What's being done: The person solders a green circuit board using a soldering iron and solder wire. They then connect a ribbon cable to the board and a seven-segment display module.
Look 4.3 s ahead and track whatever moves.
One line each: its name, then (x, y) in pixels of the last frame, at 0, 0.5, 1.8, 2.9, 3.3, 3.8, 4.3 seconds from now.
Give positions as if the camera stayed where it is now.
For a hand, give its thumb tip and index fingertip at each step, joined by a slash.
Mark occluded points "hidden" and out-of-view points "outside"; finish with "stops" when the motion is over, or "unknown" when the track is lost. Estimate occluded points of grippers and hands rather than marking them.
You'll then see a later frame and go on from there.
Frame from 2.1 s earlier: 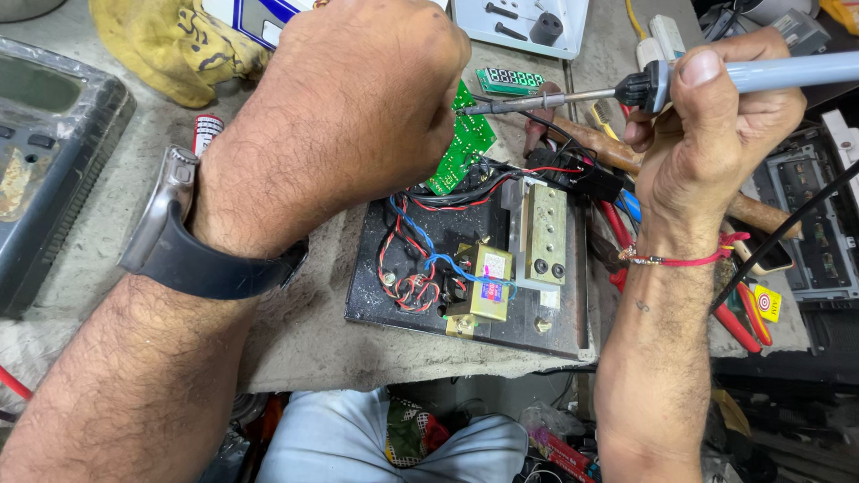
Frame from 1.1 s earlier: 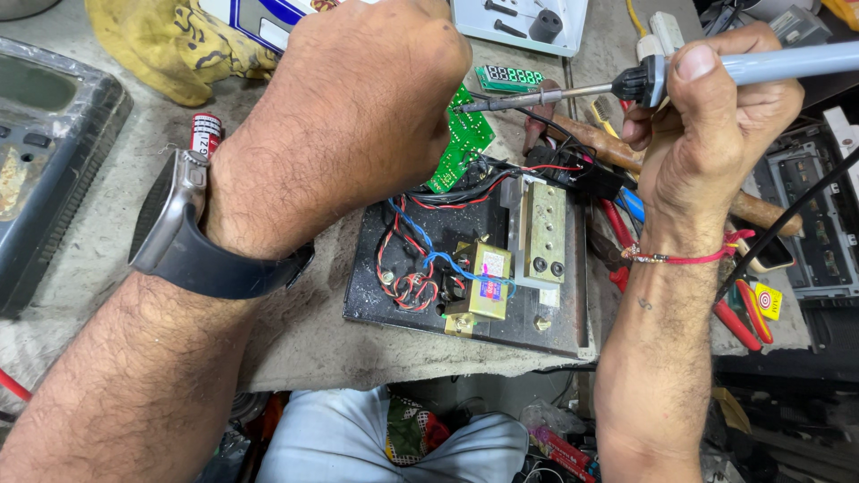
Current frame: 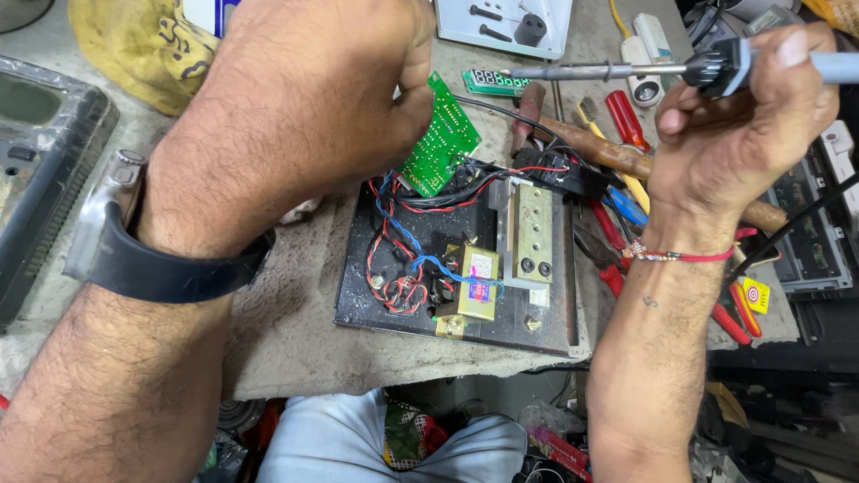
grey-blue soldering iron: (732, 67) (714, 78) (644, 84) (628, 95) (628, 91) (626, 93) (693, 80)
left hand: (406, 87)/(394, 88) (388, 59)/(367, 55) (406, 107)/(393, 107) (405, 107)/(394, 113) (405, 101)/(393, 104) (408, 102)/(396, 100) (398, 104)/(388, 104)
right hand: (782, 60)/(745, 81) (776, 65)/(734, 97) (690, 61)/(674, 83) (667, 83)/(657, 80) (670, 78)/(660, 80) (666, 78)/(656, 80) (736, 65)/(708, 82)

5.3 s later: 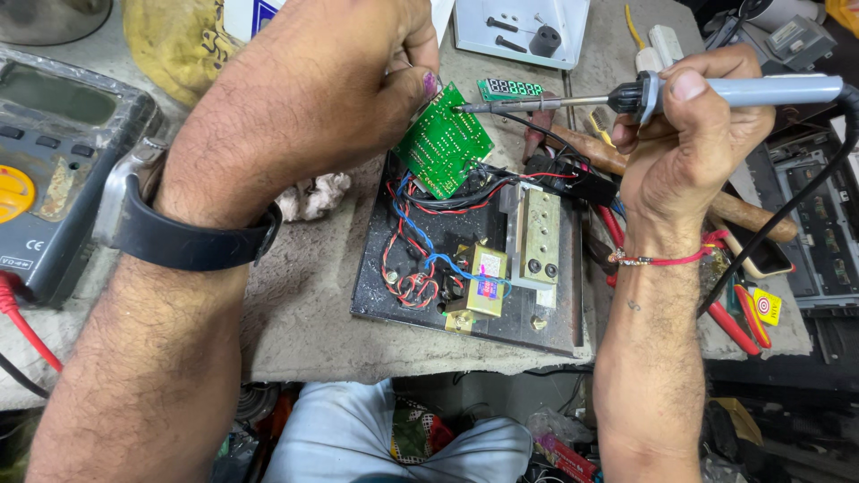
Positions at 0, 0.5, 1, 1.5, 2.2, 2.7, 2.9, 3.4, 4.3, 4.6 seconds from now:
grey-blue soldering iron: (648, 97) (635, 92) (627, 93) (630, 94) (618, 97) stops
thin solder wire: (432, 89) (408, 89) (404, 93) (401, 98) hidden hidden hidden hidden hidden hidden
left hand: (417, 85)/(412, 70) (413, 95)/(410, 97) (406, 101)/(406, 104) (410, 102)/(404, 104) (403, 116)/(402, 107) (397, 125)/(395, 113) stops
right hand: (692, 77)/(677, 93) (676, 73)/(665, 90) (663, 78)/(654, 97) (672, 74)/(657, 95) (656, 78)/(646, 99) (653, 76)/(645, 103) (655, 77)/(646, 105) (654, 83)/(646, 104) (650, 88)/(647, 104) (649, 89)/(646, 103)

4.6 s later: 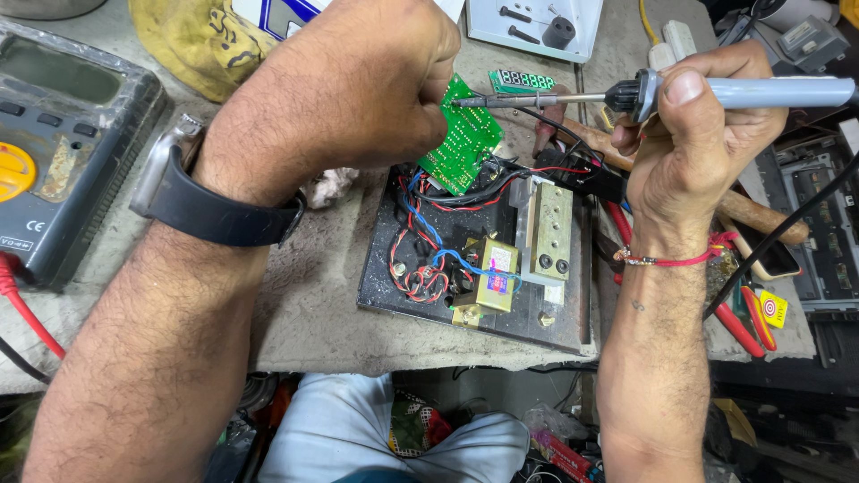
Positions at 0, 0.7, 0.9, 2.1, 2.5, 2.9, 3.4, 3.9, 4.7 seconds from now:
grey-blue soldering iron: (646, 95) (741, 73) (746, 76) hidden hidden outside outside (858, 62) outside
right hand: (685, 82)/(678, 97) (789, 63)/(746, 101) (792, 68)/(744, 110) (767, 92)/(720, 109) (792, 92)/(741, 109) outside/(839, 75) outside/(833, 78) outside/(838, 80) outside/(832, 71)

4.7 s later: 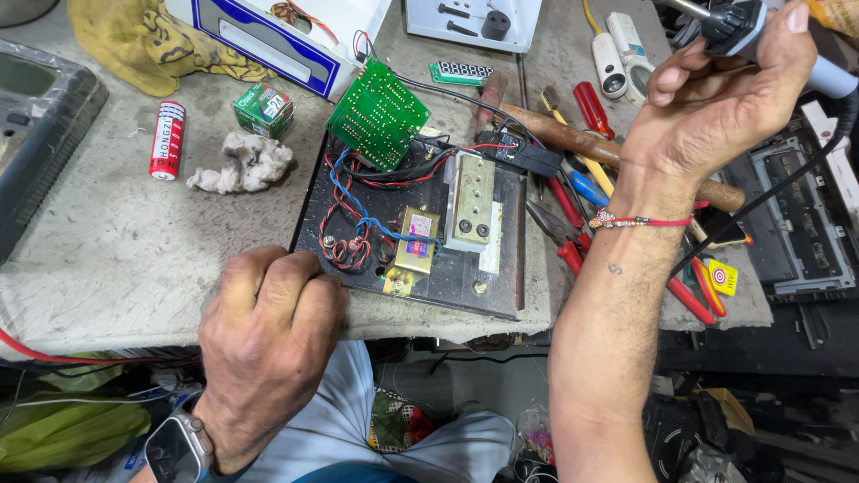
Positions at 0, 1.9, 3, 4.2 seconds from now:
grey-blue soldering iron: (749, 30) (727, 37) (710, 38) (700, 55)
left hand: (334, 300)/(332, 282) outside outside/(280, 13) (290, 92)/(232, 51)
right hand: (802, 38)/(724, 43) (788, 41)/(726, 46) (776, 45)/(712, 53) (779, 64)/(713, 65)

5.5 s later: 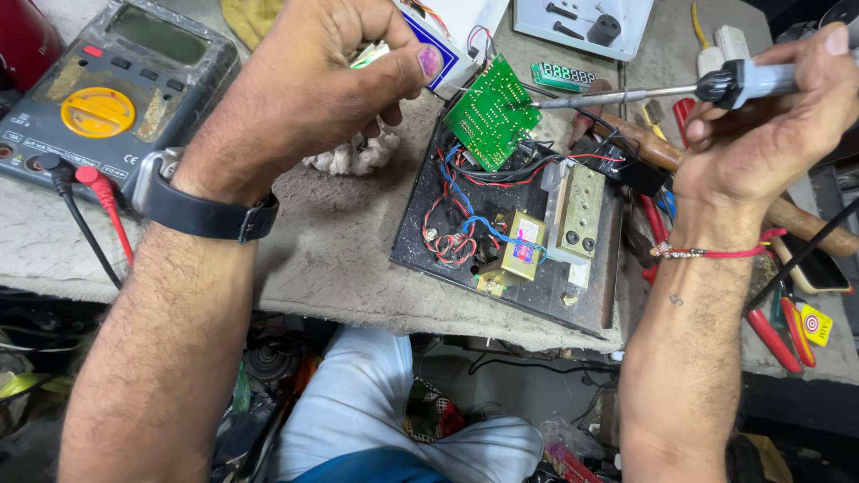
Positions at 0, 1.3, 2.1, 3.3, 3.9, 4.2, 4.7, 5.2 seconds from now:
grey-blue soldering iron: (738, 83) (665, 89) (654, 93) (655, 96) (652, 96) (651, 96) (650, 97) (698, 86)
left hand: (435, 58)/(416, 79) (438, 112)/(425, 111) (432, 109)/(425, 109) (436, 109)/(427, 113) (444, 117)/(429, 117) (451, 119)/(433, 118) (437, 112)/(422, 114) (440, 104)/(418, 110)
right hand: (839, 71)/(756, 102) (742, 61)/(687, 101) (723, 76)/(682, 98) (721, 79)/(686, 101) (715, 80)/(679, 95) (716, 80)/(682, 95) (720, 78)/(683, 102) (789, 68)/(719, 99)

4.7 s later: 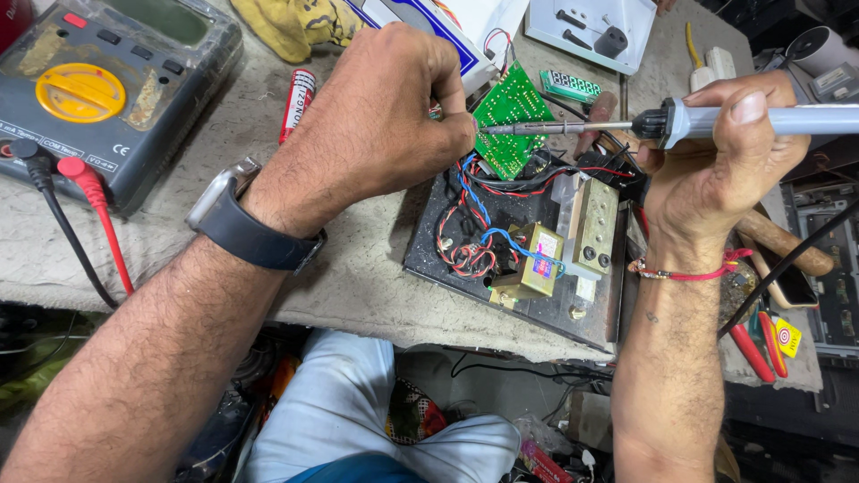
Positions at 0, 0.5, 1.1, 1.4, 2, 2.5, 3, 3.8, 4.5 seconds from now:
grey-blue soldering iron: (670, 122) (716, 114) (685, 120) (686, 122) (674, 122) stops
thin solder wire: (478, 129) (474, 122) (480, 118) (477, 113) (471, 102) (474, 111) (482, 130) stops
left hand: (456, 121)/(440, 121) (461, 113)/(437, 117) (462, 112)/(441, 123) (436, 115)/(440, 98) (460, 93)/(458, 70) (455, 104)/(440, 102) (469, 126)/(445, 124) (465, 129)/(447, 125) (473, 140)/(454, 131)
right hand: (747, 113)/(700, 129) (811, 109)/(733, 129) (769, 113)/(711, 137) (771, 111)/(712, 135) (757, 111)/(700, 133) (756, 113)/(699, 135) (757, 112)/(698, 132) (755, 114)/(703, 132) (758, 115)/(706, 126)

